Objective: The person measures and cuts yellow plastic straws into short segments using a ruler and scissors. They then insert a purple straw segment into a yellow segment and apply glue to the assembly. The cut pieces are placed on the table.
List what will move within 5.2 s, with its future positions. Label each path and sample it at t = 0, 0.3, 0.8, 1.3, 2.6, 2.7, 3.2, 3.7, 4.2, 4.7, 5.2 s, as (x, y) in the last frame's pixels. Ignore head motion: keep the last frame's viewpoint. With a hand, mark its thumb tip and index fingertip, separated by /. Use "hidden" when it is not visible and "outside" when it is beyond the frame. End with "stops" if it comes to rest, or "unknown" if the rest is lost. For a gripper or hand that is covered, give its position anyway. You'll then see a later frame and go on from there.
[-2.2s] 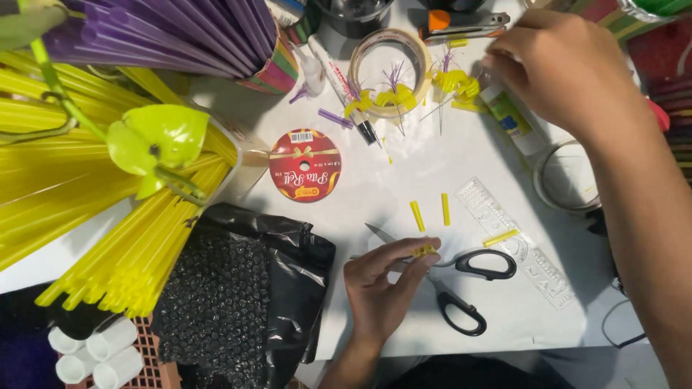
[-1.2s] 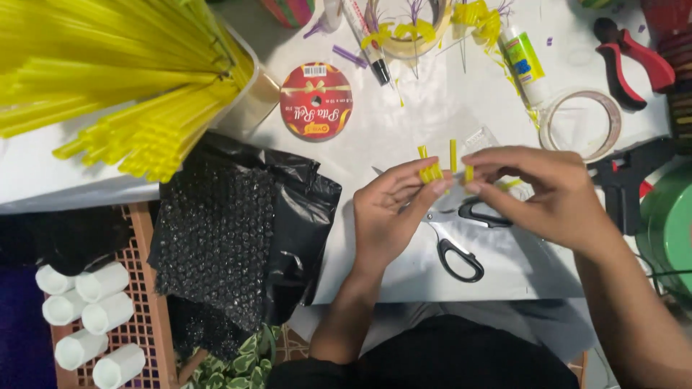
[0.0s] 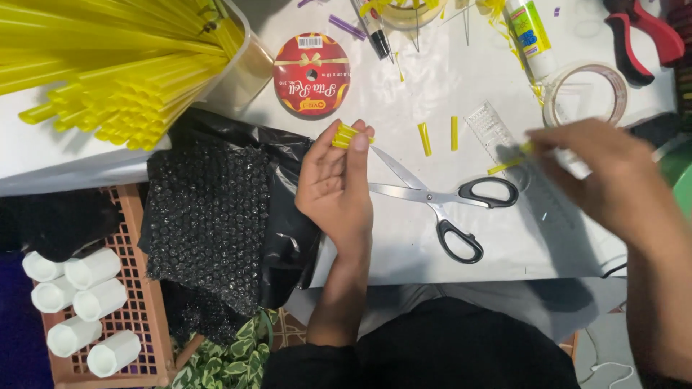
bunch of short yellow straw pieces: (346, 136) (354, 137) (379, 136) (381, 138) (390, 137) (389, 139) (392, 141) (393, 143) (395, 144) (399, 139) (440, 153)
short yellow straw piece: (527, 148) (498, 138) (461, 126) (448, 133) stops
short yellow straw piece: (504, 165) (494, 166) (478, 151) (461, 135) stops
yellow and purple straw flower: (484, 4) (484, 4) (484, 4) (484, 4) outside outside outside outside outside outside outside
left hand: (365, 139)/(343, 125) (372, 141)/(351, 125) (399, 146)/(375, 125) (402, 145)/(379, 125) (408, 144)/(389, 124) (408, 144)/(388, 125) (408, 147)/(390, 127) (410, 151)/(393, 130) (412, 153)/(395, 133) (415, 150)/(396, 128) (448, 163)/(437, 134)
right hand: (540, 156)/(533, 141) (525, 168)/(501, 159) (461, 137)/(469, 126) (468, 121)/(474, 114) unknown

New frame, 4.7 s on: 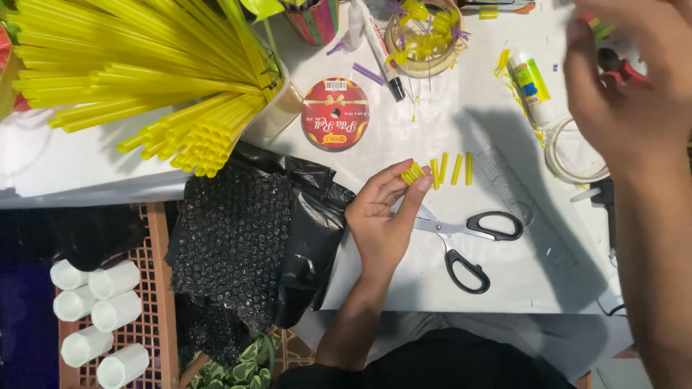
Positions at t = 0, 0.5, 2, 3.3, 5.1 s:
bunch of short yellow straw pieces: (413, 173) (451, 187) (489, 215) hidden hidden
left hand: (428, 183)/(411, 162) (458, 196)/(448, 170) (476, 229)/(466, 165) (413, 172)/(407, 161) (415, 177)/(411, 166)
right hand: (581, 20)/(574, 16) (466, 209)/(470, 190) (503, 211)/(502, 197) unknown

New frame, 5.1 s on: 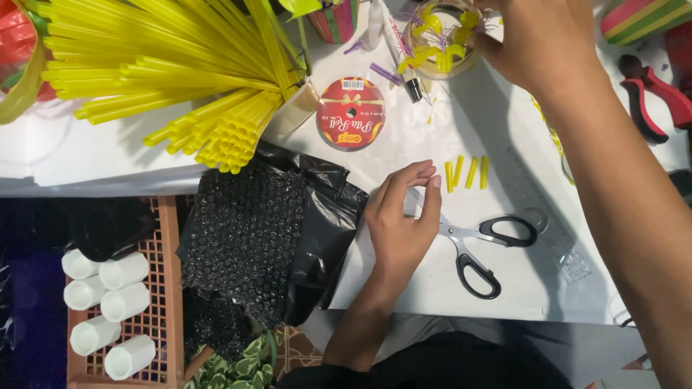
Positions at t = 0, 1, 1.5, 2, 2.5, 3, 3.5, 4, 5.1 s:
short yellow straw piece: (471, 173) (471, 173) (471, 173) (471, 173) (471, 173) (473, 188) (488, 181) (504, 174) (504, 174)
short yellow straw piece: (449, 176) (449, 176) (449, 176) (449, 176) (454, 172) (454, 174) (456, 176) hidden (490, 183)
short purple straw piece: (386, 75) (386, 75) (386, 75) (386, 75) (386, 75) (386, 75) (386, 75) (373, 65) (495, 191)
left hand: (432, 177)/(429, 166) (433, 180)/(430, 169) (432, 176)/(427, 165) (458, 198)/(463, 164) (451, 187)/(456, 159) (452, 180)/(452, 163) (449, 183)/(447, 166) (435, 195)/(441, 182) (480, 188)/(487, 171)

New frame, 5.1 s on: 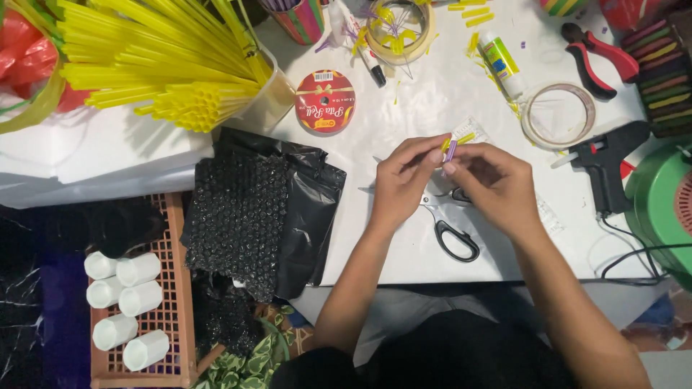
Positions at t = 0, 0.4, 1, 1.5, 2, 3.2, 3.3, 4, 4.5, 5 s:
short yellow straw piece: (446, 145) (452, 148) (452, 152) (452, 155) (454, 157) (455, 164) (455, 165) (445, 155) (417, 141) (420, 143)
short purple straw piece: (451, 151) (458, 149) (459, 154) (457, 164) (457, 169) (458, 174) (459, 175) (452, 164) (425, 141) (428, 142)
left hand: (438, 151)/(443, 136) (447, 158)/(449, 144) (455, 166)/(454, 148) (459, 166)/(455, 156) (463, 171)/(460, 165) (460, 173)/(464, 177) (460, 174)/(463, 177) (451, 165)/(457, 174) (429, 149)/(430, 140) (432, 151)/(430, 139)
right hand: (440, 166)/(444, 152) (452, 162)/(459, 148) (458, 167)/(461, 155) (452, 184)/(469, 138) (447, 182)/(457, 143) (447, 189)/(454, 157) (448, 188)/(456, 158) (443, 194)/(447, 138) (429, 158)/(432, 143) (432, 161)/(433, 146)

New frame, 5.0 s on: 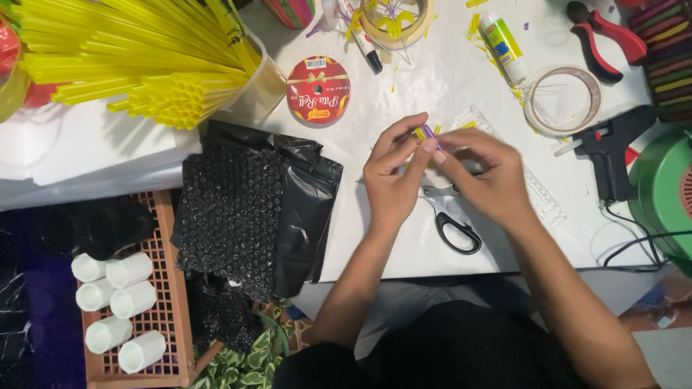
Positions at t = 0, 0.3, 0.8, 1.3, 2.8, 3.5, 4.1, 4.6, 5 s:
short yellow straw piece: (421, 134) (442, 143) (453, 144) (463, 145) (464, 128) (471, 102) (472, 107) (475, 113) (474, 113)
short purple straw piece: (429, 134) (435, 136) (445, 141) (455, 145) (457, 125) (464, 102) (466, 107) stops
left hand: (433, 143)/(431, 130) (445, 145)/(441, 140) (451, 148)/(453, 148) (457, 161)/(454, 142) (467, 141)/(467, 150) (466, 125)/(466, 121) (465, 123)/(460, 132) (460, 122)/(463, 114) (462, 121)/(461, 123)
right hand: (433, 153)/(434, 138) (447, 148)/(463, 134) (458, 144)/(461, 148) (473, 133)/(469, 137) (460, 114)/(462, 103) (462, 100)/(470, 77) (464, 112)/(472, 86) (470, 109)/(479, 90) (470, 105)/(479, 88)

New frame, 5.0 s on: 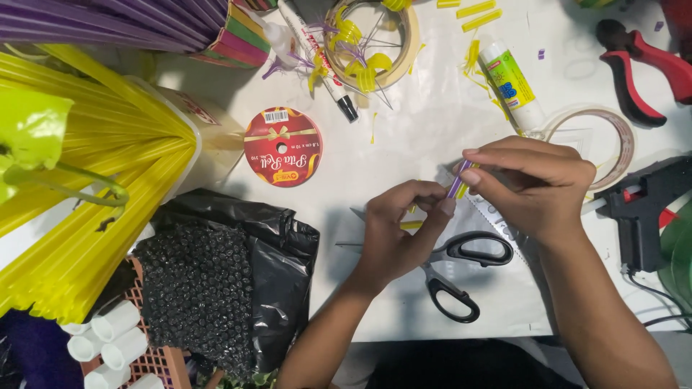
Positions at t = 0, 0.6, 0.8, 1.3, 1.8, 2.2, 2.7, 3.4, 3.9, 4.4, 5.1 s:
short yellow straw piece: (465, 184) (464, 184) (462, 186) (461, 185) (460, 185) (459, 185) (459, 186) (458, 186) (458, 186) (492, 145) (497, 141)
short purple straw piece: (457, 180) (458, 180) (458, 181) (455, 179) (454, 179) (453, 179) (452, 180) (452, 178) (453, 178) (429, 165) (468, 200)
left hand: (449, 202)/(449, 200) (447, 204)/(447, 199) (451, 204)/(448, 201) (445, 204)/(447, 204) (448, 203)/(449, 206) (447, 201)/(448, 202) (443, 201)/(442, 204) (442, 200)/(448, 200) (445, 200)/(447, 200) (423, 192)/(425, 191) (434, 208)/(436, 216)
right hand: (461, 171)/(472, 156) (458, 169)/(471, 156) (459, 169)/(471, 155) (456, 167)/(468, 156) (455, 168)/(467, 155) (456, 167)/(465, 156) (453, 171)/(464, 157) (459, 169)/(460, 155) (460, 170)/(461, 156) (496, 128)/(504, 125) (458, 207)/(465, 196)

